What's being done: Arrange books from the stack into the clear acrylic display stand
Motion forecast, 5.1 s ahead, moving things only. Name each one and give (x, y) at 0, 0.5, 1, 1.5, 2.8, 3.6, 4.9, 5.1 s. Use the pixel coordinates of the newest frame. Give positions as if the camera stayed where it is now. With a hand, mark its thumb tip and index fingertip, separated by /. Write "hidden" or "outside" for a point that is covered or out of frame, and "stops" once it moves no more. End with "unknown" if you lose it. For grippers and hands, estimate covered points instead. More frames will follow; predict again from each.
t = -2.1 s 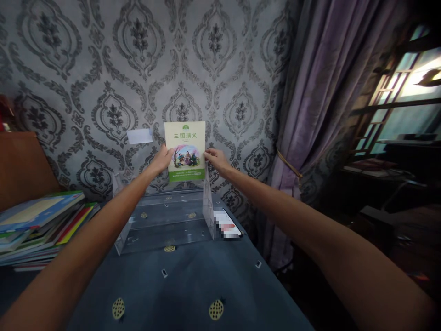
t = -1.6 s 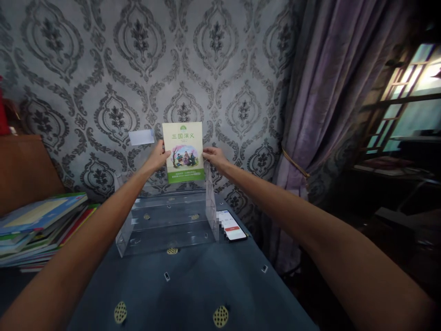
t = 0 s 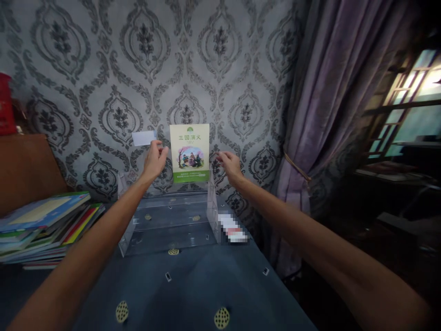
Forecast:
blue fairy tale book: (45, 210) (45, 210) (45, 210) (45, 210) (46, 217) (47, 231) outside (130, 325)
left hand: (166, 149)/(163, 144) (139, 252)/(153, 252) (90, 257)/(97, 262) (68, 249)/(72, 244) (26, 235)/(30, 228) (27, 256)/(26, 242) outside/(79, 309) (97, 298)/(95, 272)
right hand: (217, 151)/(216, 155) (175, 272)/(167, 284) (131, 318)/(115, 325) (130, 316)/(117, 326) (127, 315)/(117, 326) (125, 316)/(117, 324) (123, 325)/(127, 300) (143, 315)/(147, 290)

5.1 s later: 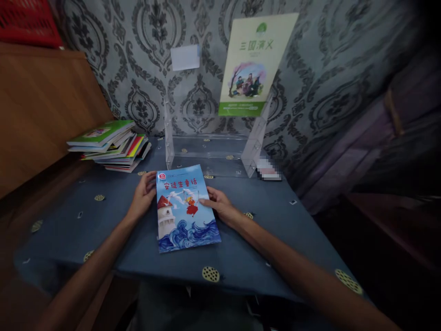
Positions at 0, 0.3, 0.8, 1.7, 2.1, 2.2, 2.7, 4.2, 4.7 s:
blue fairy tale book: (185, 207) (202, 212) (202, 216) (201, 216) (202, 211) (202, 211) (202, 211) (211, 204) (219, 208)
left hand: (163, 188)/(159, 174) (175, 193)/(177, 183) (186, 195)/(190, 187) (192, 201)/(197, 193) (222, 256)/(237, 250) (222, 258)/(237, 252) (213, 232)/(224, 231) (201, 177)/(202, 179) (208, 187)/(206, 184)
right hand: (198, 201)/(196, 192) (213, 199)/(212, 194) (190, 205)/(185, 192) (211, 187)/(206, 181) (211, 187)/(205, 181) (211, 187)/(206, 181) (211, 207)/(206, 194) (224, 197)/(225, 183) (234, 186)/(229, 184)

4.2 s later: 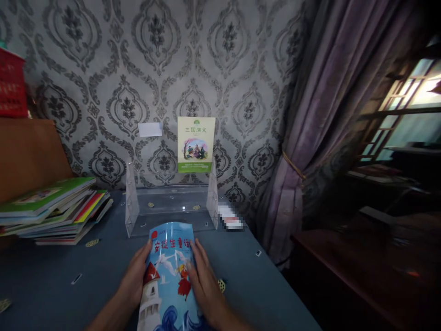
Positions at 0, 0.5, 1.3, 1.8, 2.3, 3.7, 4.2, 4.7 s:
blue fairy tale book: (172, 279) (179, 286) (181, 282) (185, 280) (184, 279) (181, 277) (162, 300) (162, 303)
left hand: (161, 241)/(163, 242) (168, 254)/(168, 248) (163, 254)/(159, 243) (164, 267)/(171, 252) (163, 266)/(170, 251) (198, 272)/(187, 241) (192, 280)/(191, 251) (175, 258)/(179, 249)
right hand: (188, 264)/(189, 242) (193, 249)/(191, 245) (197, 244)/(193, 249) (197, 244)/(192, 250) (198, 244)/(190, 248) (193, 257)/(186, 238) (182, 267)/(180, 244) (182, 266)/(178, 246)

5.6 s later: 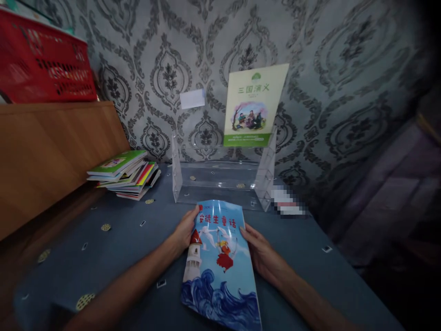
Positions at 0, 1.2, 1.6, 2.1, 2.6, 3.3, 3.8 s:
blue fairy tale book: (220, 259) (230, 257) (228, 257) (225, 260) (225, 254) (219, 261) (220, 256)
right hand: (237, 229)/(229, 222) (245, 224)/(233, 223) (240, 228)/(231, 216) (239, 233)/(230, 217) (240, 229)/(229, 216) (233, 236)/(230, 215) (235, 234)/(232, 218)

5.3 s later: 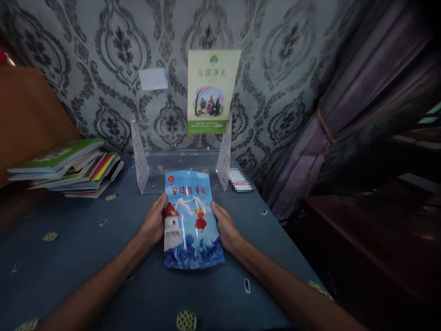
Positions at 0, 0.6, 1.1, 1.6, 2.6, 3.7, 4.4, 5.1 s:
blue fairy tale book: (191, 219) (195, 216) (194, 213) (192, 208) (191, 207) (191, 214) (190, 206) (168, 242)
left hand: (169, 196)/(172, 194) (182, 218)/(185, 204) (180, 215)/(180, 204) (182, 212)/(180, 201) (183, 214)/(178, 204) (168, 192)/(163, 170) (178, 203)/(176, 196) unknown
right hand: (207, 203)/(201, 205) (213, 200)/(205, 200) (214, 202)/(205, 194) (206, 207)/(205, 192) (202, 212)/(203, 195) (211, 179)/(207, 165) (207, 215)/(200, 207) (202, 225)/(199, 216)

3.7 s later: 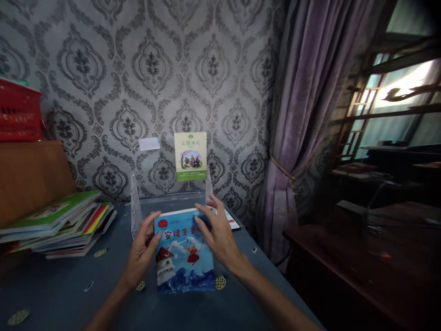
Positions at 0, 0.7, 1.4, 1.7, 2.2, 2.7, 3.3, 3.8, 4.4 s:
blue fairy tale book: (184, 253) (183, 247) (163, 294) (159, 294) (159, 288) (159, 288) (159, 288) (159, 288) (161, 293)
left hand: (164, 232)/(158, 213) (172, 244)/(169, 239) unknown
right hand: (198, 217)/(193, 206) (198, 254)/(192, 247) (195, 267)/(192, 258) (195, 268)/(191, 263) (199, 260)/(191, 260) (200, 264)/(195, 271) (203, 269)/(199, 277) (204, 296)/(202, 300) (197, 271)/(194, 275)

